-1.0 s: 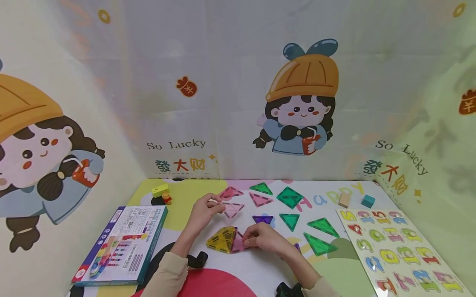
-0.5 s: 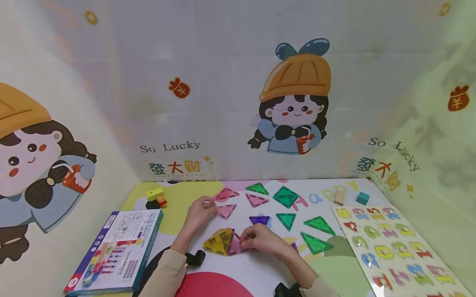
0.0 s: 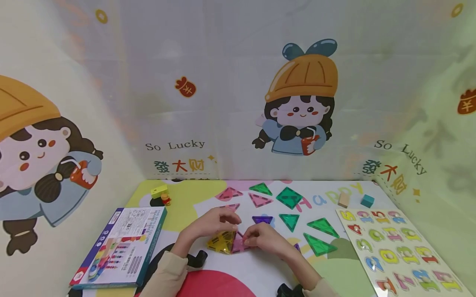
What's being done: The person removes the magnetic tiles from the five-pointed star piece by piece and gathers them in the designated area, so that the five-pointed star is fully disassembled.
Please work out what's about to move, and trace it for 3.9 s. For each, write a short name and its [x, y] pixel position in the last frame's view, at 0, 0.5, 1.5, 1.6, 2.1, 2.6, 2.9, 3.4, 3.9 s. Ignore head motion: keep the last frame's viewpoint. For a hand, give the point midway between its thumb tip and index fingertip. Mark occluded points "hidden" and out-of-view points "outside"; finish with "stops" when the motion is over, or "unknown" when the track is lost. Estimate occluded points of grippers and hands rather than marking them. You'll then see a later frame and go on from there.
pink triangular magnetic tile: [238, 243] [241, 246] [247, 248] [247, 243] [239, 235] stops
yellow triangular magnetic tile: [228, 240] [229, 251] [227, 262] [225, 262] [227, 257] [237, 256] [241, 258] [247, 263] [259, 257]
yellow triangular magnetic tile: [217, 244] [219, 257] [215, 265] [213, 264] [215, 260] [228, 254] [231, 256] [235, 261] [225, 264]
left hand: [237, 226] [236, 240] [229, 250] [227, 250] [228, 244] [238, 239] [238, 244] [236, 251] [230, 252]
right hand: [243, 245] [245, 243] [250, 245] [249, 240] [244, 224] [245, 256] [246, 254] [252, 257] [260, 252]

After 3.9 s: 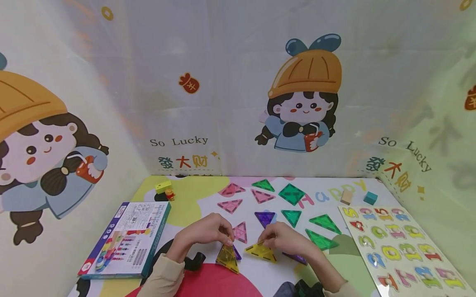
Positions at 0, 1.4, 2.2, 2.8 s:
yellow triangular magnetic tile: [228, 258] [243, 251] [254, 246] [263, 275]
purple triangular magnetic tile: [237, 253] [234, 250] [225, 236] [212, 234]
left hand: [232, 247] [243, 237] [224, 228] [211, 222]
right hand: [262, 248] [247, 252] [261, 251] [268, 274]

